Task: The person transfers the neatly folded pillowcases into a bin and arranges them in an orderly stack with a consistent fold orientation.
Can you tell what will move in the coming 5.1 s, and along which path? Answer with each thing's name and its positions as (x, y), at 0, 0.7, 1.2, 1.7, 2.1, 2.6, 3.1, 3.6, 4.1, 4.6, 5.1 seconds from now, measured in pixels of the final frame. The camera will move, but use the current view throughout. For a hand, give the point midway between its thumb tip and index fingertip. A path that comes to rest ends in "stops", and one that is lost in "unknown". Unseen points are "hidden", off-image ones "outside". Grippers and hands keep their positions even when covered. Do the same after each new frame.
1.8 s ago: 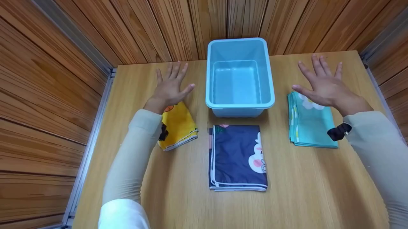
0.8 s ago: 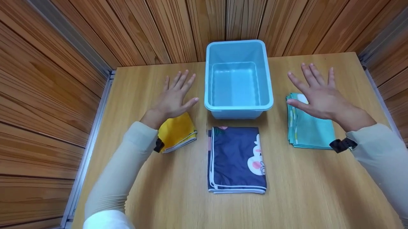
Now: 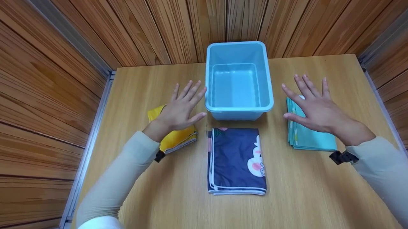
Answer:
left hand: (209, 101) (211, 114) (213, 123) (213, 131) (214, 137) (214, 141) (215, 142) (215, 143) (217, 141) (219, 141) (223, 142)
right hand: (286, 101) (282, 112) (279, 121) (277, 128) (273, 136) (270, 140) (264, 143) (264, 142) (261, 143) stops

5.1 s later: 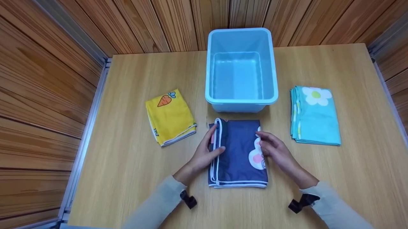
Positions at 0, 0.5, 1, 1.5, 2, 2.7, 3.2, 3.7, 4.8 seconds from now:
right hand: (261, 137) (255, 143) (257, 143) (254, 142) stops

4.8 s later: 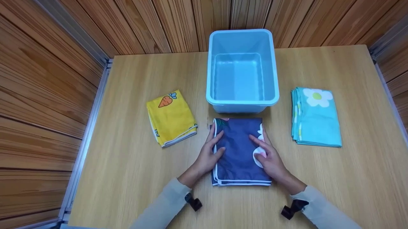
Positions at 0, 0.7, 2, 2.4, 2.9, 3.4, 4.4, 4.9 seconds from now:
navy folded pillowcase with bunny print: (240, 151) (241, 151) (242, 151) (243, 150) (243, 149) (243, 148) (244, 144) (245, 142)
left hand: (228, 138) (229, 138) (228, 137) (228, 137) (227, 135) (226, 134) (227, 130) (226, 127)
right hand: (255, 144) (256, 144) (259, 144) (260, 143) (260, 143) (262, 141) (264, 137) (264, 135)

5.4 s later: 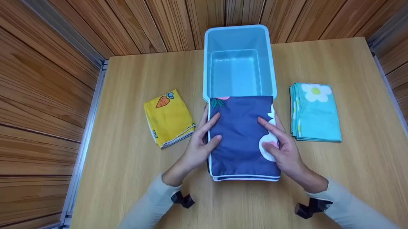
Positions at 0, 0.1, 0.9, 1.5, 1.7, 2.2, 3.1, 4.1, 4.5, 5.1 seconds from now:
navy folded pillowcase with bunny print: (244, 138) (244, 138) (244, 130) (245, 125) (245, 124) (245, 119) (245, 111) (245, 101) (245, 97) (244, 92)
left hand: (223, 124) (224, 123) (225, 115) (225, 110) (225, 109) (225, 105) (226, 96) (227, 84) (226, 81) (225, 75)
right hand: (264, 131) (264, 130) (265, 122) (265, 117) (265, 115) (265, 110) (265, 102) (266, 91) (265, 87) (264, 81)

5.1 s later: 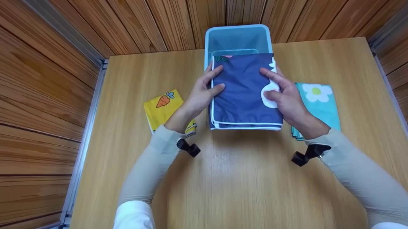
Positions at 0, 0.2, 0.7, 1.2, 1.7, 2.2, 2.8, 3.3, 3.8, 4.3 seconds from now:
navy folded pillowcase with bunny print: (245, 92) (245, 89) (245, 85) (245, 81) (244, 77) (243, 72) (243, 67) (243, 64) stops
left hand: (226, 75) (226, 72) (227, 67) (228, 62) (226, 58) (226, 53) (226, 48) (226, 44) (226, 41) (225, 41)
right hand: (265, 81) (266, 79) (267, 74) (266, 70) (265, 67) (266, 61) (264, 57) (264, 52) stops

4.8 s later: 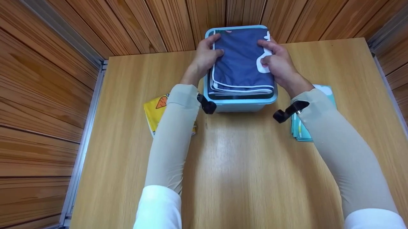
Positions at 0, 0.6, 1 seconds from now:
navy folded pillowcase with bunny print: (241, 62) (238, 79) (238, 79)

